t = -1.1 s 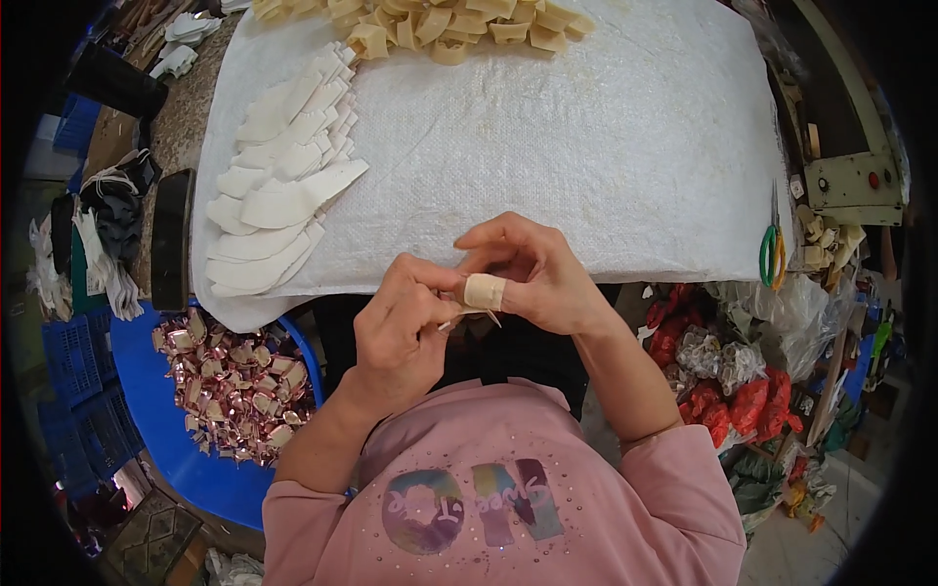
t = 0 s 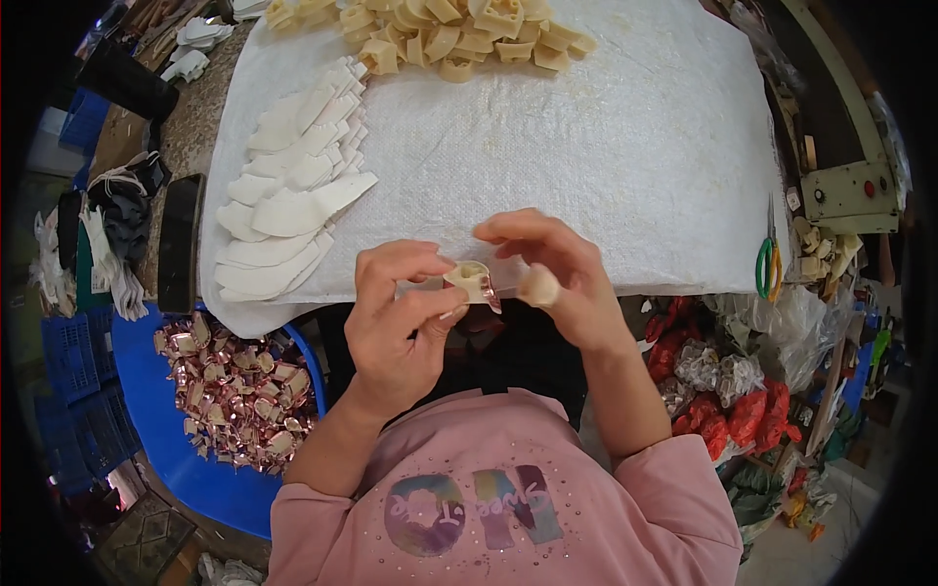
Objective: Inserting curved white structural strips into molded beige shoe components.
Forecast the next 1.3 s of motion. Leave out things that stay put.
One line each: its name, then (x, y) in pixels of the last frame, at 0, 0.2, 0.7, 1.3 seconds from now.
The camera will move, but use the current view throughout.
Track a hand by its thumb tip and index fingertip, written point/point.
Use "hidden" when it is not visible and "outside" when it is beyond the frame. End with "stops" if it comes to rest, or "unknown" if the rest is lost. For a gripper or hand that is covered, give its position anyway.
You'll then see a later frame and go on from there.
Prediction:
beige shoe heel with metallic pink wrap: (471, 283) (480, 281) (454, 298) (459, 303)
left hand: (472, 307)/(462, 296) (467, 326)/(468, 298) (449, 299)/(449, 241) (439, 295)/(439, 238)
right hand: (506, 284)/(495, 232) (489, 307)/(485, 240) (464, 318)/(462, 270) (459, 308)/(432, 286)

